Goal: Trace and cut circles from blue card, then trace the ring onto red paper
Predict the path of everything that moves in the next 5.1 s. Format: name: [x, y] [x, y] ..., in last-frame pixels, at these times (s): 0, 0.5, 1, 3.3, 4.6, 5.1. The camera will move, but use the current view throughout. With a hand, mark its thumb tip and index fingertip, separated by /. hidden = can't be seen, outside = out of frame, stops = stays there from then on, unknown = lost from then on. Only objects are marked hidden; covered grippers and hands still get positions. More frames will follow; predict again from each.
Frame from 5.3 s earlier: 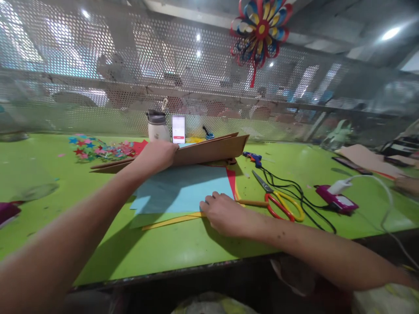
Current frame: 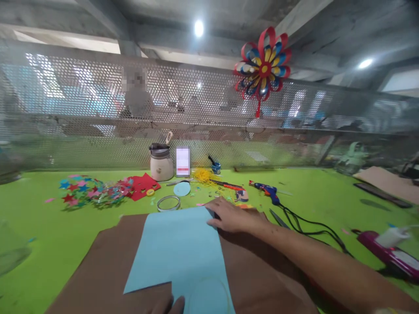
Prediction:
L-shaped light blue card: [183, 255] [185, 255] [185, 255] [185, 255] [185, 255] [196, 255]
right hand: [208, 223]/[207, 209] [234, 193]/[235, 188] [232, 199]/[232, 195] [199, 198]/[201, 198] [240, 280]/[232, 264] [252, 267]/[244, 265]

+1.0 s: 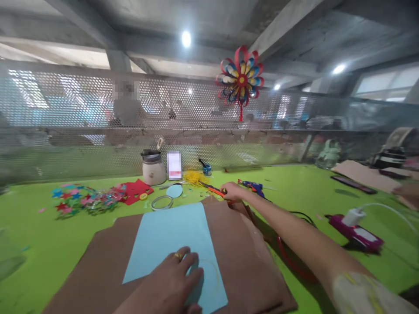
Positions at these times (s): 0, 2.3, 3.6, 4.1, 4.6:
L-shaped light blue card: [175, 247] [175, 247] [175, 247] [189, 252] [193, 254]
left hand: [195, 306]/[204, 279] [201, 279]/[204, 264] [151, 246]/[150, 233] [153, 243]/[149, 229] [146, 252]/[151, 249]
right hand: [221, 198]/[221, 194] [191, 199]/[193, 199] [226, 265]/[219, 253] [236, 253]/[229, 252] unknown

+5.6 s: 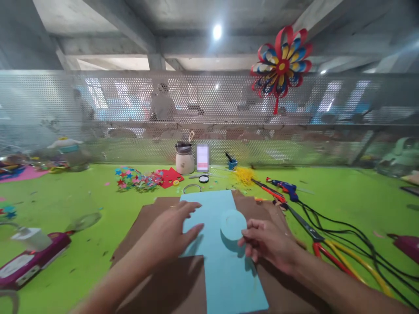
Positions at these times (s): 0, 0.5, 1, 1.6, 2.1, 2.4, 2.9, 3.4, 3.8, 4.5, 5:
light blue paper circle: [233, 225] [219, 236] stops
yellow pencil: [300, 243] [300, 243] [300, 243] [300, 243] [300, 243] [300, 243] [300, 243] [300, 233] [310, 226] [270, 208] [267, 207]
left hand: [198, 224]/[198, 209] [214, 253]/[224, 214] [211, 244]/[222, 212] [203, 235]/[218, 214] [205, 233]/[218, 215] [206, 231]/[217, 215] [207, 221]/[212, 209] [209, 224]/[212, 208] [216, 230]/[219, 211] [223, 237]/[226, 215] [227, 260]/[232, 221]
right hand: [239, 231]/[247, 234] [238, 235]/[241, 242] [225, 186]/[227, 190] unknown

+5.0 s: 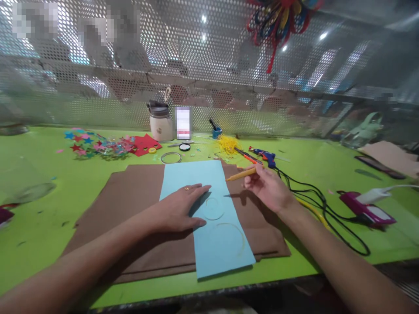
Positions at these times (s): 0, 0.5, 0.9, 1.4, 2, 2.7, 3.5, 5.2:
light blue paper circle: [212, 207] [212, 207] [212, 207] [211, 208] [210, 210] [212, 210] [212, 208] [218, 213]
yellow pencil: [244, 174] [235, 190] [235, 196] [239, 192] [251, 180] [249, 190] [244, 196] [242, 188]
left hand: [201, 221]/[208, 187] [173, 186]/[174, 175] [194, 220]/[196, 217] [193, 216]/[194, 211] [197, 222]/[208, 192] [202, 221]/[211, 193] [197, 216]/[210, 203] [192, 223]/[190, 221]
right hand: [255, 166]/[250, 171] [238, 184]/[234, 187] [240, 189]/[233, 193] [243, 184]/[238, 189] [252, 178]/[247, 179] [241, 187]/[237, 187] [236, 194]/[238, 197] [234, 193]/[229, 186]

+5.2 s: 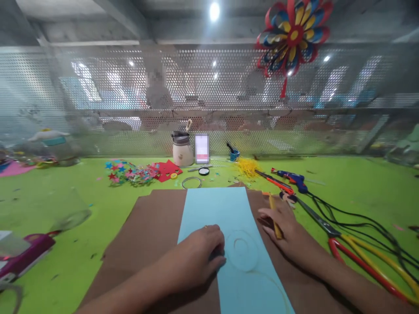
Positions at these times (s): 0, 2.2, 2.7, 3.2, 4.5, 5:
brown paper sheets: [206, 253] [206, 253] [206, 253] [202, 251] hidden [197, 243]
L-shaped light blue card: [224, 242] [241, 246] [203, 224] [212, 221] [232, 231] [232, 231]
yellow pencil: [275, 217] [273, 204] [301, 210] [302, 271] [369, 252] [345, 244]
left hand: [222, 262]/[220, 259] [203, 212]/[197, 192] [176, 198]/[175, 182] [184, 194]/[182, 185] unknown
right hand: [267, 224]/[259, 215] [270, 222]/[261, 215] [289, 214]/[282, 207] [294, 303]/[282, 275] [343, 253]/[336, 250] [322, 240]/[316, 236]

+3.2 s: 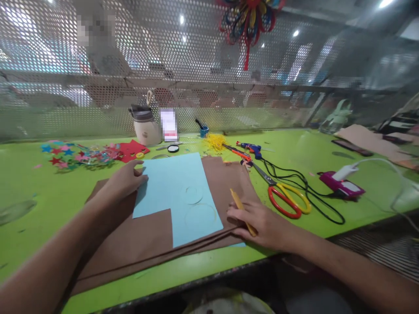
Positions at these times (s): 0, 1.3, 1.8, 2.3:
brown paper sheets: [170, 218] hidden [163, 211] [164, 212]
yellow pencil: [242, 212] [281, 191] [270, 189] [230, 159]
right hand: [235, 232]/[229, 218] [268, 195]/[265, 194] [257, 189]/[254, 188] [227, 165]/[223, 159]

